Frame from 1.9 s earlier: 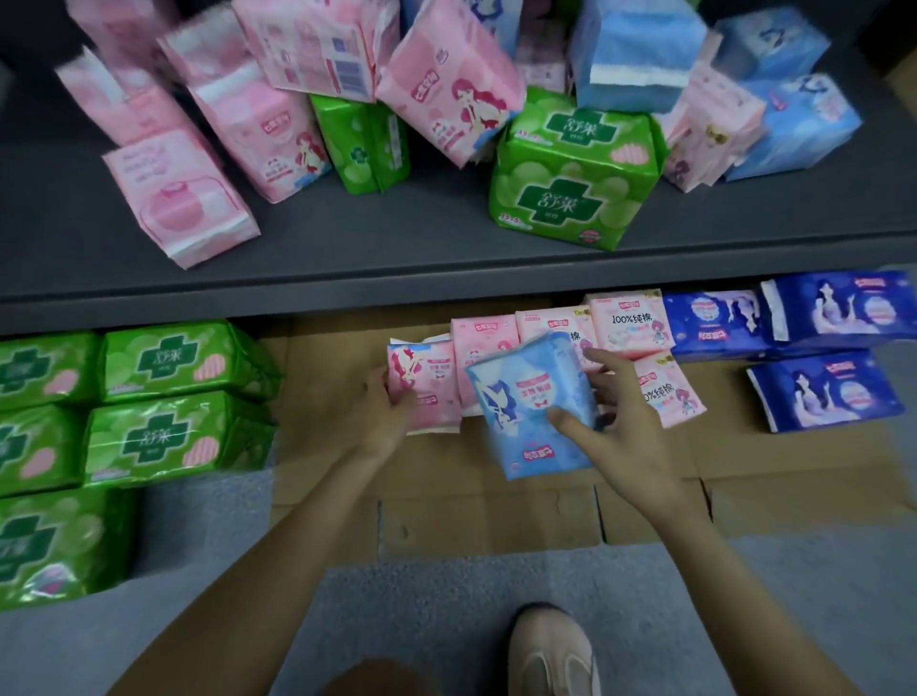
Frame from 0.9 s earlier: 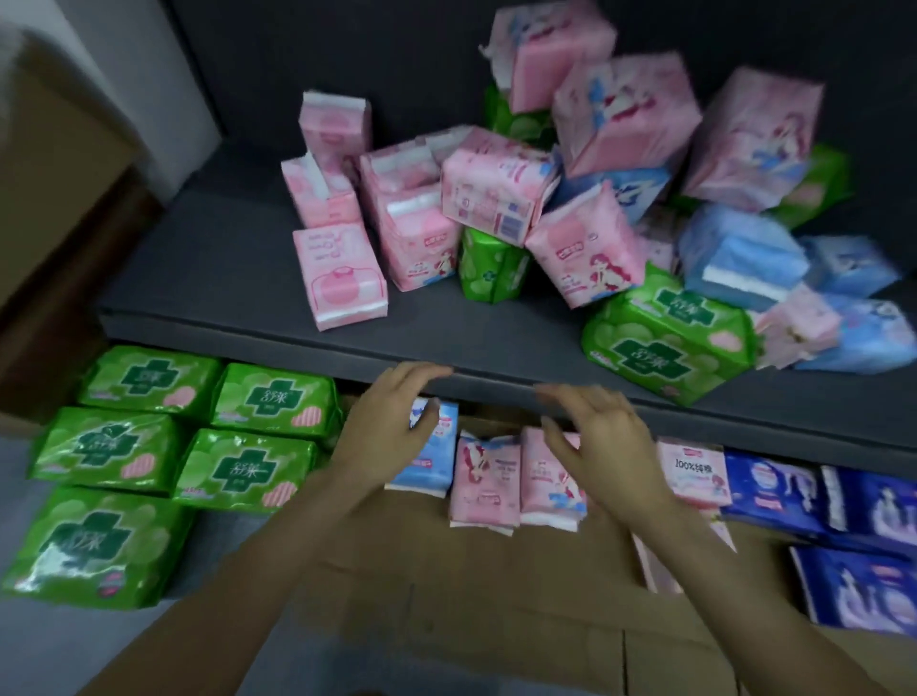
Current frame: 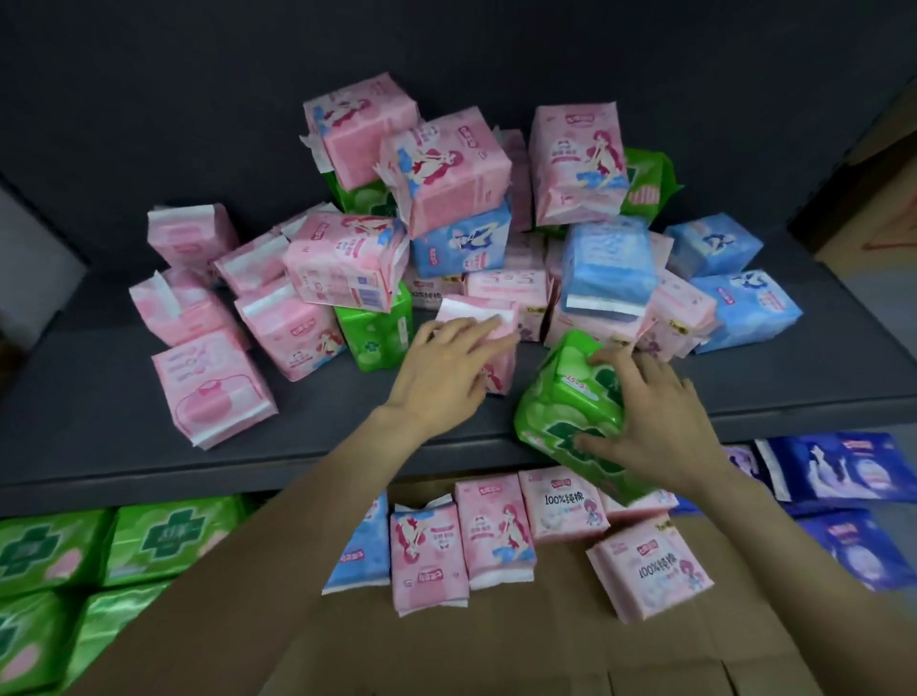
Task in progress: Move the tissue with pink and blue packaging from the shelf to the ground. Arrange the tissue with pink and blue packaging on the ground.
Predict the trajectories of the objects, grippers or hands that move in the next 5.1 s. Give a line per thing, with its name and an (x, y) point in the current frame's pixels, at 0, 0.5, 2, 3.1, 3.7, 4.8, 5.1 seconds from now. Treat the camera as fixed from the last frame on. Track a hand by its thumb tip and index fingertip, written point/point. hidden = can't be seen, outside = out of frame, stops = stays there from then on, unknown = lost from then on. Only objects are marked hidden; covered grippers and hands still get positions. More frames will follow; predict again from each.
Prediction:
green tissue pack: (580, 413) (554, 410) (489, 401) outside outside stops
green tissue pack: (377, 330) (384, 327) (388, 349) outside outside outside outside
left hand: (478, 382)/(507, 340) (394, 353)/(350, 325) (394, 389)/(346, 297) outside outside outside outside
right hand: (573, 441)/(590, 362) (547, 460)/(560, 379) (475, 422)/(490, 343) outside outside outside outside

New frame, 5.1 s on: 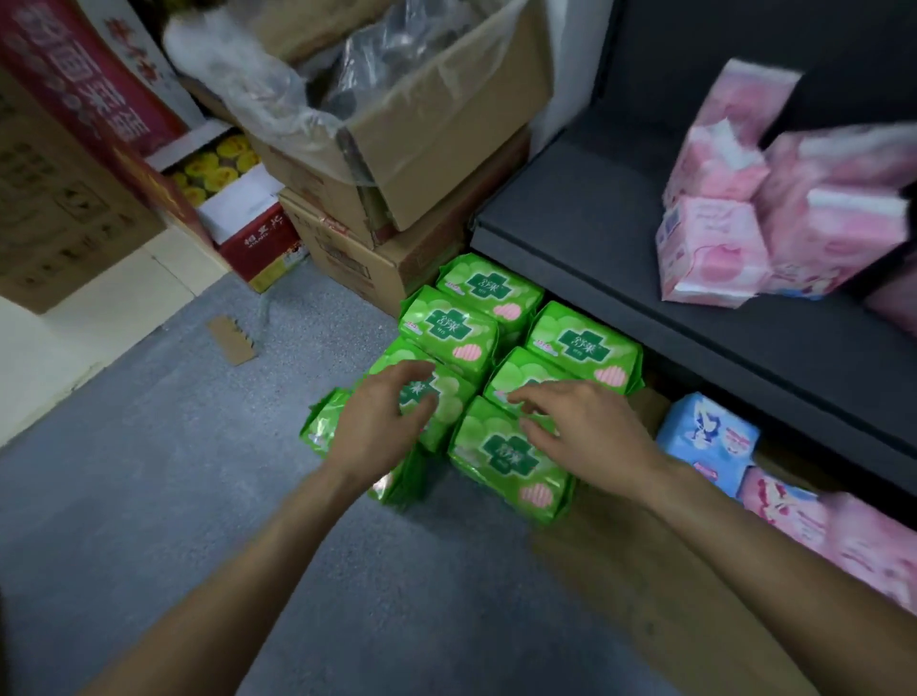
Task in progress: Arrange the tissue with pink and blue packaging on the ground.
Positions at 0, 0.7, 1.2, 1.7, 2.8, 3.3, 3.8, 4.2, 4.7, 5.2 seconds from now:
pink tissue pack with mermaid print: (712, 251) (712, 251) (736, 240) (808, 263) (841, 649) (819, 685) (775, 636) (755, 631) stops
pink tissue pack with mermaid print: (832, 241) (832, 241) (832, 225) outside outside outside (877, 678) (857, 680) stops
left hand: (434, 390)/(434, 362) (768, 276)/(748, 220) (774, 253)/(683, 186) (819, 281)/(786, 212) (845, 690)/(869, 582) (845, 638)/(799, 552) (797, 616)/(799, 508) (856, 594)/(846, 529) outside outside
right hand: (519, 416)/(508, 394) outside (872, 261)/(883, 166) outside outside outside outside/(886, 654) outside outside outside

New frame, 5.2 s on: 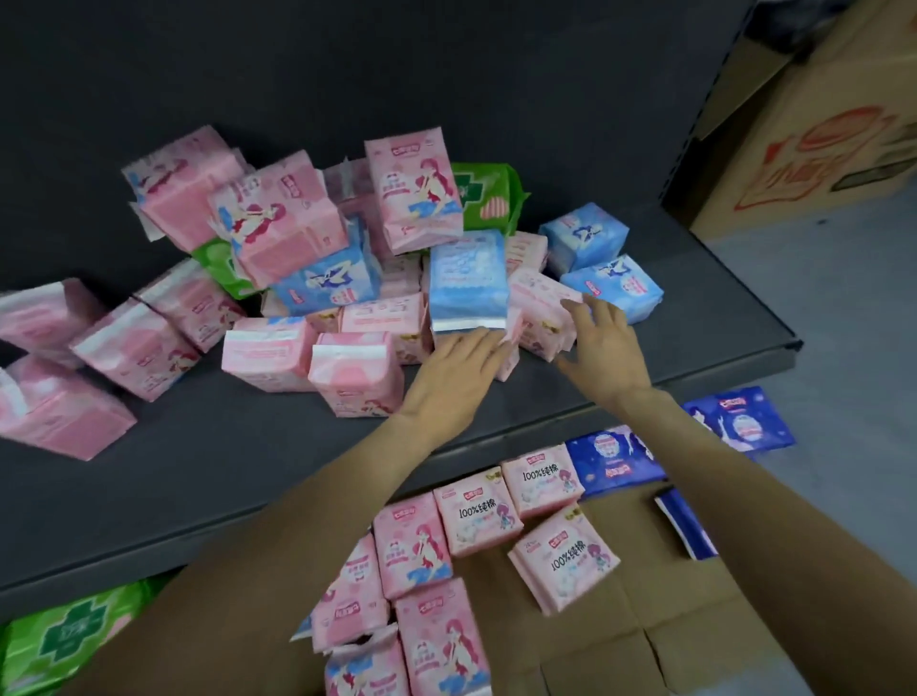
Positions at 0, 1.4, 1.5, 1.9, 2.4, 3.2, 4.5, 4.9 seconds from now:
pale pink 100% cotton pack: (494, 349) (532, 606) (542, 598) (527, 580) (508, 588) stops
pale pink 100% cotton pack: (545, 311) (623, 636) (628, 631) (602, 635) (612, 643) stops
light blue tissue pack: (468, 281) (468, 281) (468, 281) (468, 281) (468, 281) (561, 363) (529, 564) outside
light blue tissue pack: (618, 287) (618, 287) (618, 287) (618, 287) (618, 287) (597, 300) (615, 665) outside
left hand: (463, 400)/(493, 350) (559, 593)/(534, 526) (567, 586)/(546, 524) (533, 573)/(529, 516) (503, 471)/(509, 444) (550, 395)/(539, 337) (538, 605)/(487, 500) outside/(206, 645)
right hand: (557, 350)/(570, 298) (627, 608)/(639, 583) (635, 603)/(644, 582) (610, 610)/(620, 571) (554, 490)/(573, 428) (623, 317)/(587, 264) (588, 663)/(648, 582) outside/(352, 604)

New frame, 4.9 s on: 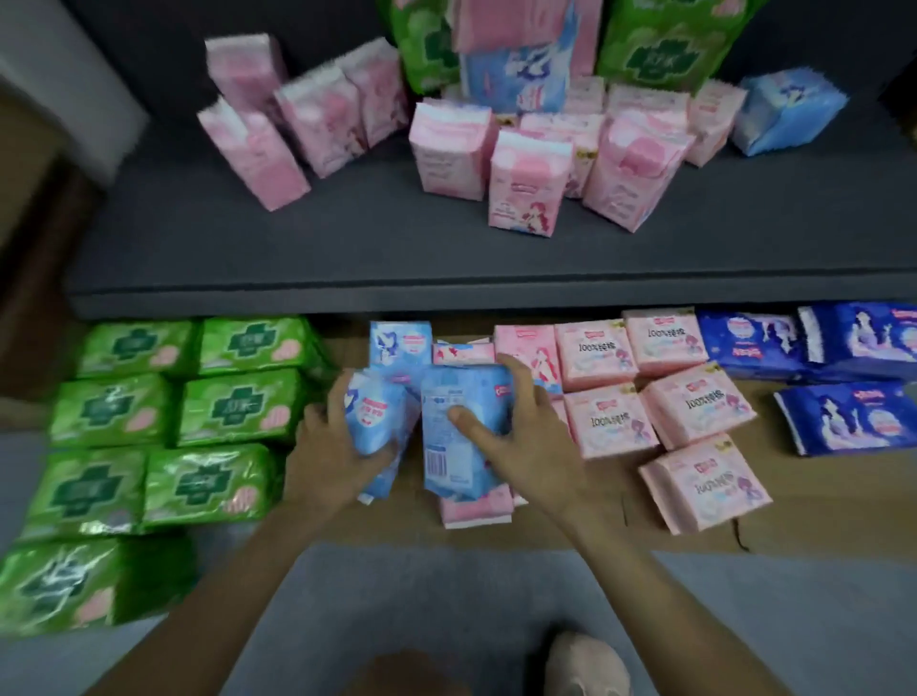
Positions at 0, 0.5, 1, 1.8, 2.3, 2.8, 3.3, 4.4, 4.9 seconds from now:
light blue tissue pack: (378, 423) (333, 440) (329, 415) stops
light blue tissue pack: (466, 428) (383, 450) (375, 450) (386, 444) stops
light blue tissue pack: (787, 111) (787, 111) (787, 111) (787, 111) (767, 105) (767, 117) (740, 130) (637, 172) (577, 182)
light blue tissue pack: (519, 72) (519, 72) (519, 72) (519, 72) (519, 72) (519, 72) (519, 72) (530, 43) (521, 53)
pink tissue pack with mermaid print: (509, 22) (509, 22) (509, 22) (509, 22) (509, 22) (509, 22) (509, 22) (399, 14) (354, 137)
left hand: (404, 438)/(349, 372) (348, 480)/(330, 411) (337, 487)/(340, 416) (513, 252)/(517, 228) (655, 158)/(648, 108) (657, 153)/(653, 104) (658, 155)/(655, 106) (512, 51)/outside (507, 101)/(482, 22)
right hand: (450, 412)/(493, 353) (365, 439)/(412, 382) (363, 494)/(373, 419) (645, 245)/(642, 220) (772, 149)/(775, 102) (794, 143)/(783, 114) (790, 124)/(773, 56) (630, 202)/(665, 116) (566, 212)/(603, 135)

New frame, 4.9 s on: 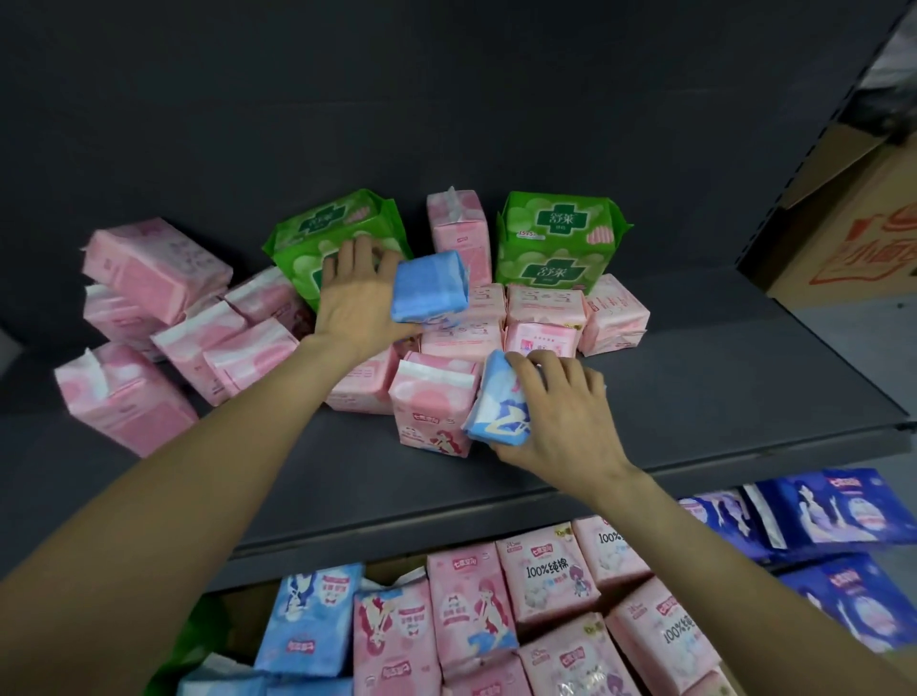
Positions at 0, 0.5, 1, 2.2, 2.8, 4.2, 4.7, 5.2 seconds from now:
light blue tissue pack: (502, 399) (454, 511) (288, 667) (271, 653) (283, 668) stops
light blue tissue pack: (428, 287) (308, 506) outside outside outside stops
pink tissue pack with mermaid print: (434, 403) (434, 403) (434, 403) (434, 403) (420, 418) (517, 574) (531, 621) (469, 622)
pink tissue pack with mermaid print: (364, 380) (364, 380) (364, 380) (364, 380) (346, 385) (400, 555) (393, 631) (387, 619)
left hand: (419, 330)/(387, 266) (316, 528)/(255, 446) outside/(137, 686) outside/(193, 638) (325, 448)/(316, 379) (402, 571)/(355, 496) (410, 625)/(409, 550) (420, 672)/(401, 571)
right hand: (493, 446)/(518, 364) (409, 528)/(471, 414) (238, 687)/(293, 576) outside/(236, 603) (419, 449)/(423, 380) (525, 560)/(534, 501) (534, 594)/(551, 529) (467, 666)/(483, 567)

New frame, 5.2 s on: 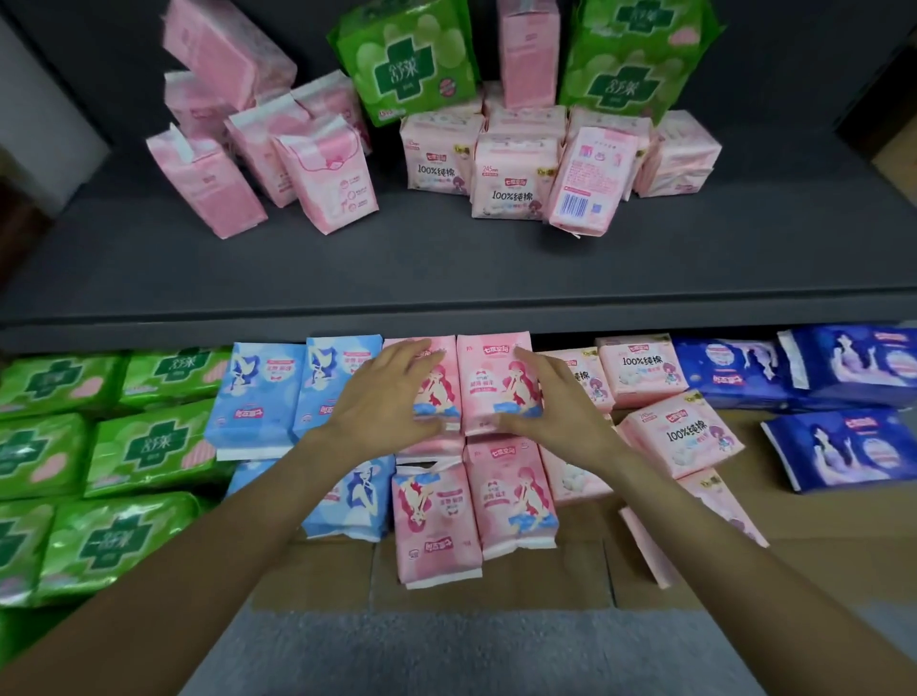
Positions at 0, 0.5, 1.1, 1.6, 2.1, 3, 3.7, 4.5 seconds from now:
pink tissue pack with mermaid print: (592, 181) (592, 181) (576, 231) (580, 241) (594, 259) (425, 352) stops
pale pink 100% cotton pack: (513, 177) (513, 177) (518, 175) (527, 177) (479, 202) (619, 334) (581, 387) (581, 387)
pink tissue pack with mermaid print: (328, 172) (328, 172) (328, 172) (328, 172) (328, 172) (328, 172) (328, 172) (338, 199)
left hand: (452, 415)/(442, 344) (495, 263)/(495, 230) (505, 201)/(514, 151) (525, 200)/(514, 151) (483, 223)/(446, 169) (610, 312)/(592, 292) (496, 285)/(508, 277) (240, 166)/(201, 157)
right hand: (492, 413)/(514, 350) (582, 249)/(601, 209) (588, 277)/(584, 196) (581, 262)/(603, 170) (585, 259)/(636, 219) (642, 341)/(665, 292) (549, 315)/(525, 290) (331, 205)/(313, 144)

